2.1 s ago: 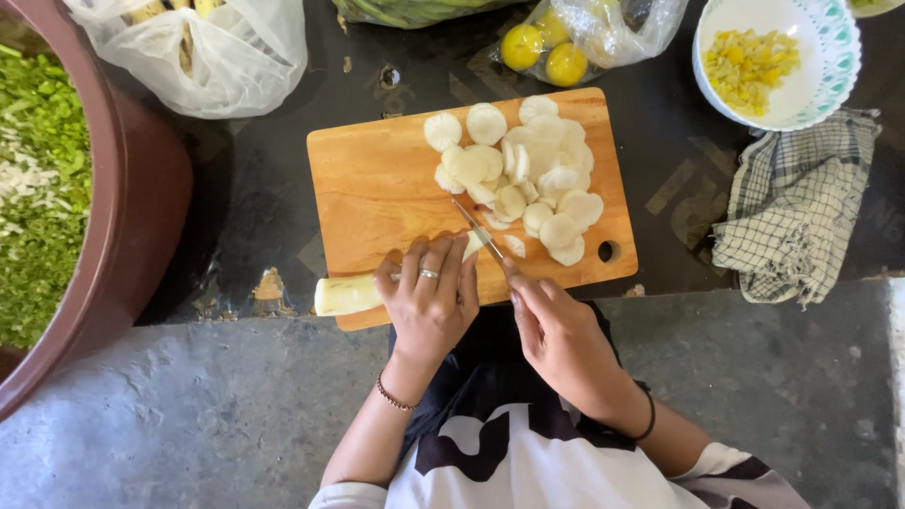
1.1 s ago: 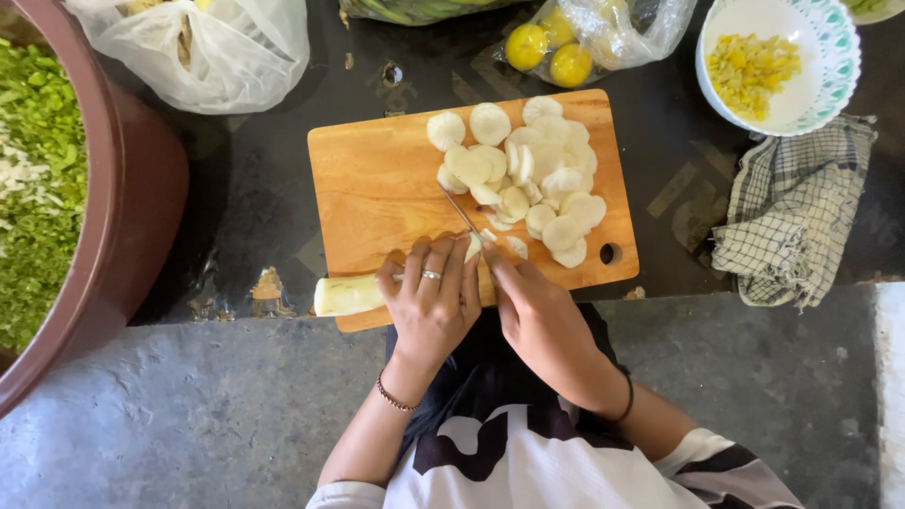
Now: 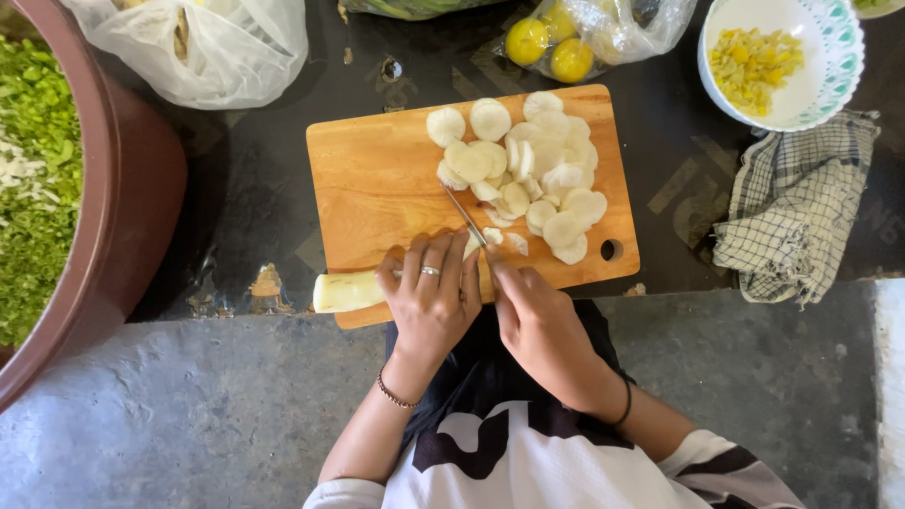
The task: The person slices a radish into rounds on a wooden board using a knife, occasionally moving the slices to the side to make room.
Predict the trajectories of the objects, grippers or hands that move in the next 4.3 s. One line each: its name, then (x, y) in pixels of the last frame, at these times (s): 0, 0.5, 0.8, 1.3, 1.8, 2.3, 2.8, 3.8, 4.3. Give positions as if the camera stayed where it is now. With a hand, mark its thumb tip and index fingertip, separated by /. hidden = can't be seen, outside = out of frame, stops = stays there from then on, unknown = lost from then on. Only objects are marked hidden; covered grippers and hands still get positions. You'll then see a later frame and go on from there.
small kitchen knife: (485, 246) (484, 247) (498, 256) (496, 259) (492, 253) (483, 244) (499, 259) (479, 243) (496, 266)
right hand: (503, 295)/(491, 253) (505, 297)/(490, 250) (511, 301)/(504, 263) (510, 305)/(502, 264) (508, 302)/(499, 262) (501, 295)/(489, 255) (512, 306)/(504, 264) (495, 298)/(488, 261) (511, 315)/(502, 267)

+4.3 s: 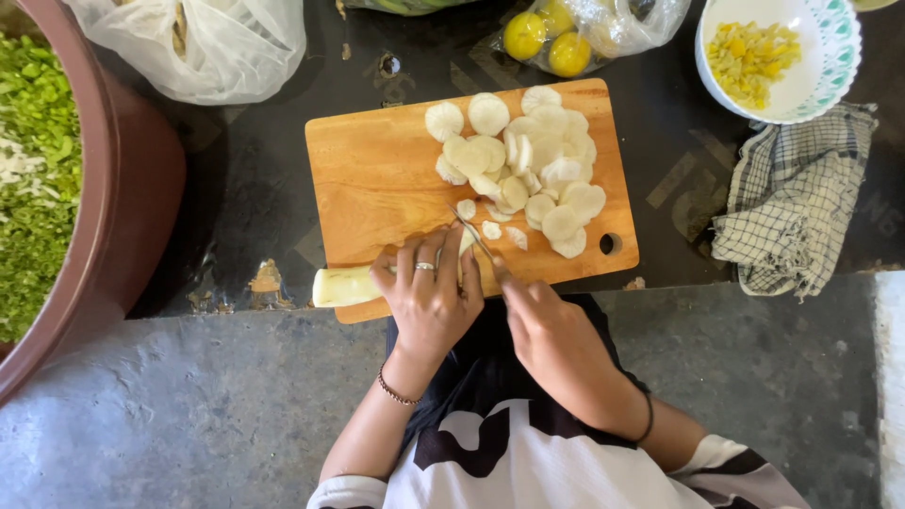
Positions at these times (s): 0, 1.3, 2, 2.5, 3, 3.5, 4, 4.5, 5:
small kitchen knife: (495, 262) (500, 265) (484, 246) (481, 245) (486, 253) (473, 237) (465, 230) (489, 251) (485, 254)
right hand: (510, 310)/(500, 263) (515, 307)/(506, 268) (497, 298)/(489, 253) (496, 287)/(488, 245) (499, 296)/(492, 256) (492, 298)/(479, 245) (484, 279)/(472, 226) (507, 295)/(499, 250) (498, 297)/(493, 258)

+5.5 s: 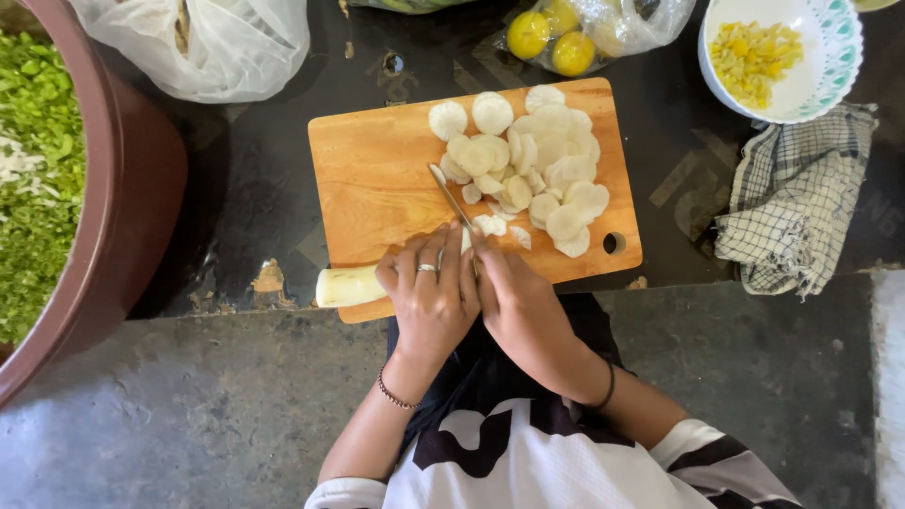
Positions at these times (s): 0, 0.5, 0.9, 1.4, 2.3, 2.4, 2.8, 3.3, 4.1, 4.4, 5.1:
small kitchen knife: (471, 229) (476, 239) (484, 248) (485, 245) (469, 228) (471, 233) (498, 254) (489, 253) (468, 231) (489, 250) (486, 253)
right hand: (482, 277)/(477, 232) (491, 284)/(483, 241) (497, 285)/(498, 254) (499, 287)/(496, 252) (481, 274)/(475, 230) (485, 279)/(478, 233) (513, 291)/(507, 263) (505, 297)/(501, 262) (477, 275)/(475, 236) (503, 287)/(497, 260) (500, 295)/(498, 260)

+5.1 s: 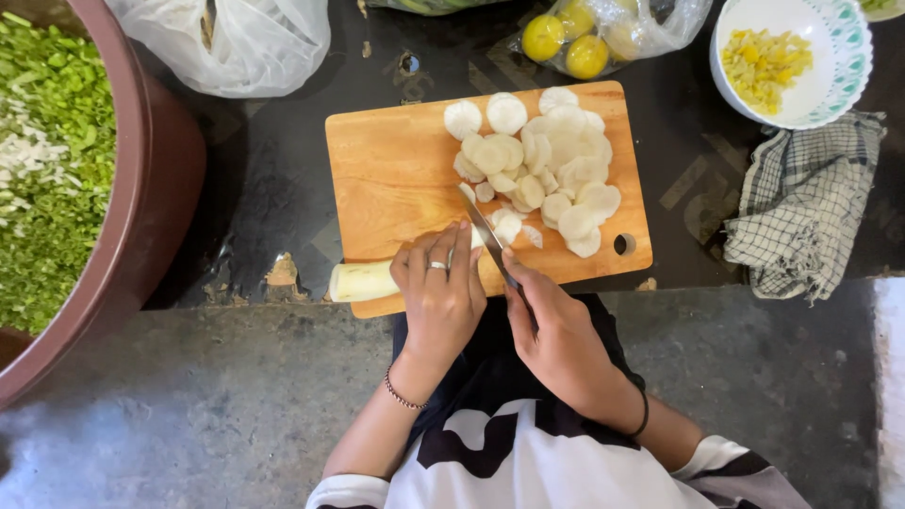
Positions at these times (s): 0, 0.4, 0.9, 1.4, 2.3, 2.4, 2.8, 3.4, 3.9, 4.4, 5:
small kitchen knife: (498, 253) (497, 250) (478, 229) (504, 256) (497, 253) (493, 249) (482, 233) (505, 263) (502, 257) (490, 241) (495, 247)
right hand: (510, 295)/(509, 260) (510, 292)/(511, 259) (485, 273)/(481, 235) (518, 295)/(511, 253) (507, 295)/(506, 258) (503, 289)/(503, 251) (493, 280)/(493, 237) (521, 303)/(520, 278) (519, 301)/(516, 260) (499, 289)/(499, 245) (505, 286)/(509, 256)

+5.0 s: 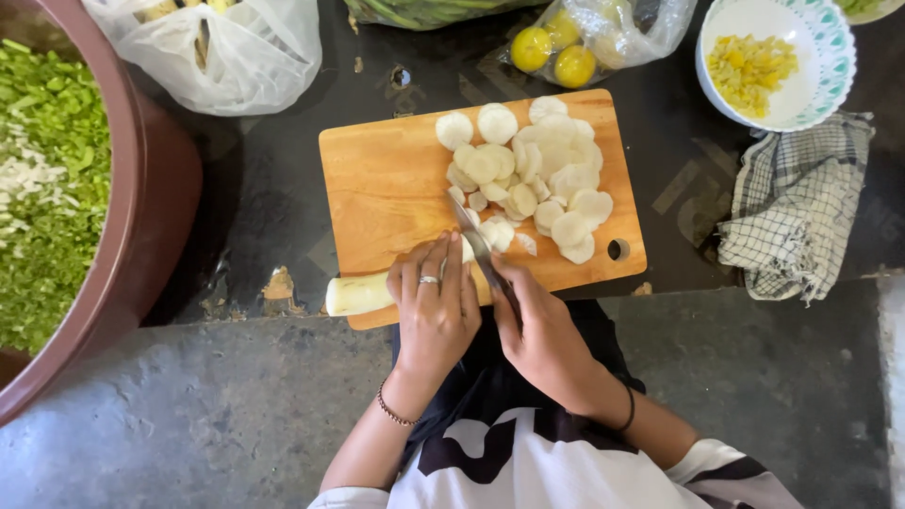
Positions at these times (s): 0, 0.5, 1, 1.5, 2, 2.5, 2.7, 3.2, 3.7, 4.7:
small kitchen knife: (484, 257) (485, 265) (476, 257) (467, 242) (469, 256) (505, 285) (505, 276) (498, 277) (518, 262) (536, 273)
left hand: (463, 265)/(452, 233) (457, 266)/(448, 234) (459, 266)/(448, 235) (462, 269)/(449, 240) (457, 268)/(448, 239) (458, 266)/(447, 238) (459, 266)/(448, 238) (454, 272)/(447, 238) (491, 288)/(494, 244) (495, 291)/(491, 274)
right hand: (496, 295)/(499, 266) (497, 307)/(500, 271) (488, 296)/(489, 265) (480, 290)/(476, 246) (494, 313)/(482, 260) (522, 328)/(515, 296) (522, 317)/(514, 279) (513, 311)/(509, 280) (537, 306)/(526, 270) (565, 310)/(550, 283)

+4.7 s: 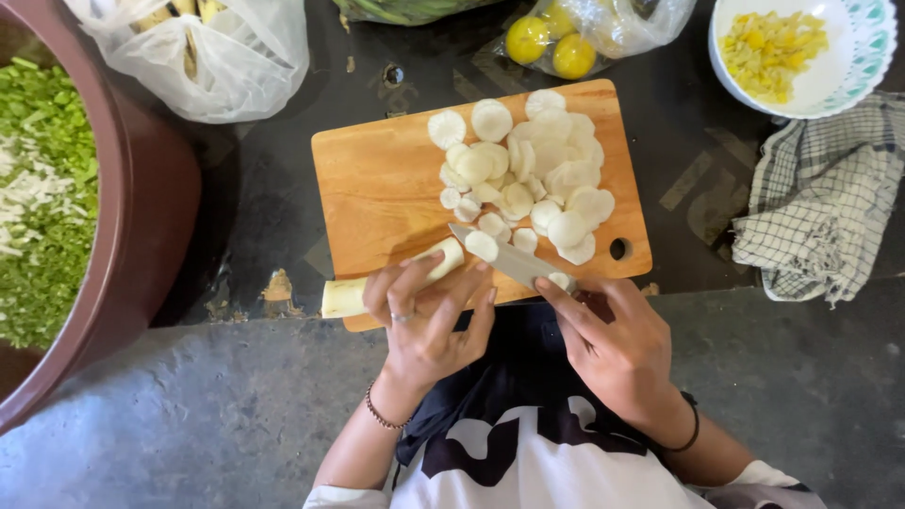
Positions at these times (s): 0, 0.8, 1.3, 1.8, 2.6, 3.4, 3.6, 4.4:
small kitchen knife: (529, 269) (507, 274) (493, 265) (483, 264) (475, 261) (466, 248) (458, 242) (479, 256)
left hand: (486, 287)/(480, 270) (460, 261)/(448, 236) (460, 263)/(446, 239) (457, 265)/(443, 240) (455, 267)/(441, 240) stops
right hand: (559, 306)/(541, 279) (519, 315)/(528, 286) (503, 303)/(504, 254) (496, 312)/(496, 256) (490, 307)/(486, 250) (485, 308)/(477, 247) (472, 294)/(468, 244) (489, 296)/(504, 295)

